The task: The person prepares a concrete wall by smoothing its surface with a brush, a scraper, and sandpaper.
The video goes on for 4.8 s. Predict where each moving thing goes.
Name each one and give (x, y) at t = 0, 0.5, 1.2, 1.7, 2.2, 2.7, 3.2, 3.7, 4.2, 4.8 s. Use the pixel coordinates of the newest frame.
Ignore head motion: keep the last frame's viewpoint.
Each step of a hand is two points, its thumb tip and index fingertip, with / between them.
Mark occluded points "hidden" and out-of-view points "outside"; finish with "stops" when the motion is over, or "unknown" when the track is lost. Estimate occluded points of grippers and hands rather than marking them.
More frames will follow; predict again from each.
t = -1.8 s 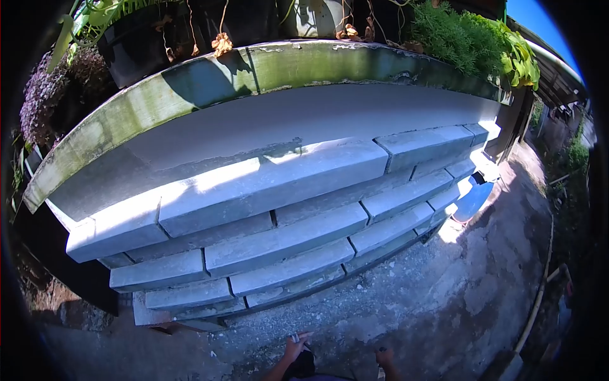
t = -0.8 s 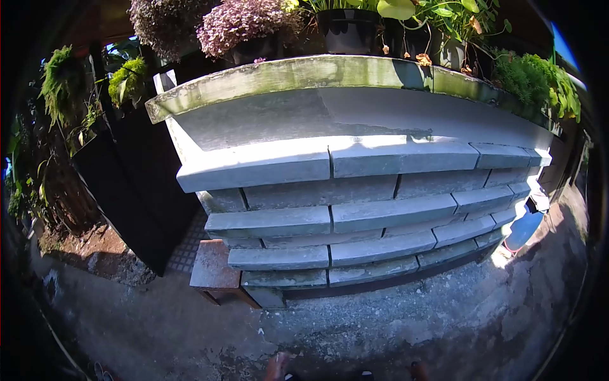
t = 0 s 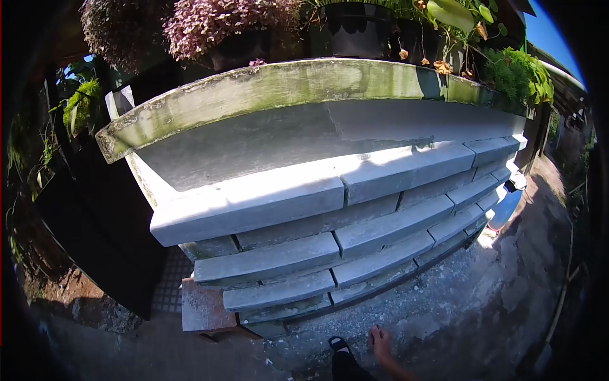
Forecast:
folded sandpaper sheet: hidden (331, 318) (310, 332) (303, 367) (324, 341) (415, 200) (437, 139) (428, 140) (474, 149) (445, 243)
black-handled metal scraper: hidden (344, 302) (324, 312) (319, 355) (367, 336) (448, 287) (460, 280) (449, 293) (477, 238) (467, 239)
left hand: (287, 367)/(287, 364) (325, 325)/(318, 321) (325, 329)/(315, 327) (318, 354)/(315, 352) (328, 343)/(320, 337) (414, 206)/(418, 200) (430, 150)/(441, 146) (420, 148)/(427, 145) (466, 160)/(478, 154) (437, 256)/(445, 235)
right hand: (374, 328)/(370, 338) (335, 308)/(329, 301) (307, 316)/(310, 317) (305, 355)/(311, 351) (352, 335)/(357, 329) (441, 285)/(445, 284) (454, 277)/(458, 278) (443, 290)/(447, 291) (466, 231)/(470, 225) (458, 238)/(455, 231)

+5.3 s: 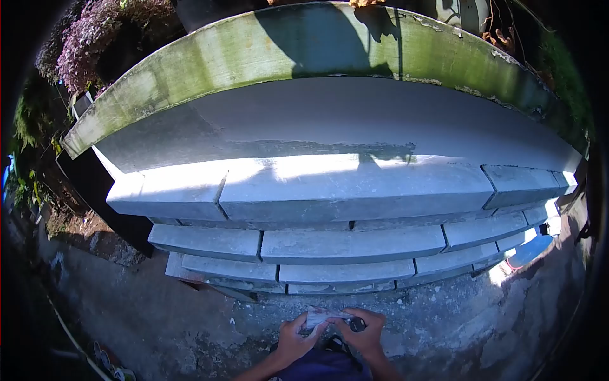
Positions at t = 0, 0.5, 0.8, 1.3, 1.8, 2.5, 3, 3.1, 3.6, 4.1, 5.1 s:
folded sandpaper sheet: (322, 319) (277, 310) (262, 308) (261, 301) (260, 285) (274, 289) (280, 285) (280, 283) (281, 290) (283, 294) (281, 306)
black-handled metal scraper: (357, 324) (306, 310) (290, 302) (293, 296) (299, 288) (307, 292) (315, 293) (314, 294) (311, 296) (313, 321) (328, 316)
left hand: (324, 326)/(319, 314) (272, 315)/(272, 314) (256, 313)/(260, 307) (257, 304)/(266, 299) (262, 294)/(266, 286) (281, 298)/(277, 284) (281, 295)/(281, 278) (281, 292)/(282, 277) (279, 293)/(281, 281) (286, 308)/(293, 299) (281, 320)/(287, 306)
right hand: (335, 319)/(344, 310) (280, 309)/(291, 302) (263, 306)/(273, 300) (268, 303)/(277, 291) (279, 287)/(289, 281) (287, 292)/(294, 289) (293, 295)/(293, 289) (289, 294)/(294, 290) (292, 297)/(300, 294) (310, 320)/(294, 302) (306, 309)/(324, 298)

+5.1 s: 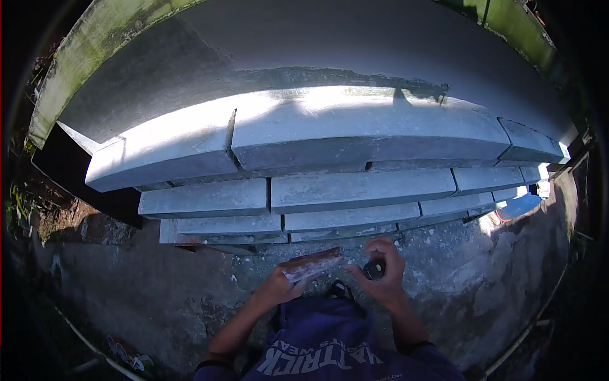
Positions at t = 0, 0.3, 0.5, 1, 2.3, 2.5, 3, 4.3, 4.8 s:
folded sandpaper sheet: (312, 265) (350, 247) (417, 163) (438, 93) (241, 93) (146, 108) (236, 87) (355, 71) (71, 187)
black-handled metal scraper: (374, 271) (400, 264) (414, 270) (429, 279) (428, 282) (407, 280) (391, 313) (437, 306) (385, 285)
left hand: (314, 280)/(319, 264) (356, 279)/(370, 239) (404, 203)/(424, 167) (407, 100)/(438, 98) (215, 116)/(246, 91) (132, 137)/(154, 107) (202, 109)/(224, 88) (313, 90)/(347, 73) (81, 210)/(73, 167)
right hand: (346, 265)/(367, 250) (384, 255)/(397, 250) (399, 260)/(411, 258) (418, 270)/(427, 270) (419, 279)/(427, 277) (396, 276)/(406, 275) (382, 306)/(391, 306) (425, 302)/(438, 297) (373, 287)/(379, 279)

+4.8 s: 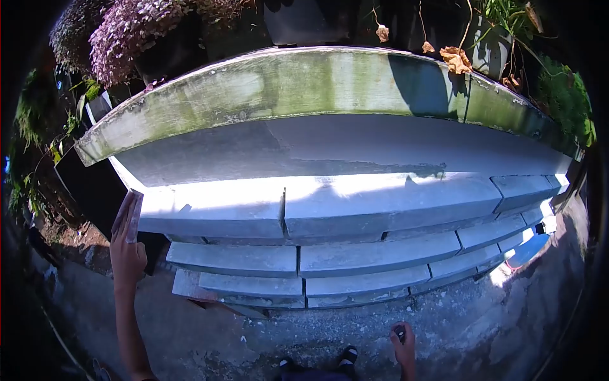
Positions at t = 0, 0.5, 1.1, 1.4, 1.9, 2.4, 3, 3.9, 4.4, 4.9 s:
black-handled metal scraper: (400, 333) (277, 290) (215, 164) (211, 161) (205, 181) (217, 181) (220, 176) (240, 175) (300, 340) (381, 371)
right hand: (389, 336)/(394, 329) (257, 298)/(273, 286) (181, 195)/(195, 192) (177, 187)/(190, 183) (176, 218)/(188, 211) (187, 222)/(200, 213) (188, 209)/(203, 203) (209, 217)/(222, 204) (293, 319)/(299, 327) (383, 366)/(380, 369)

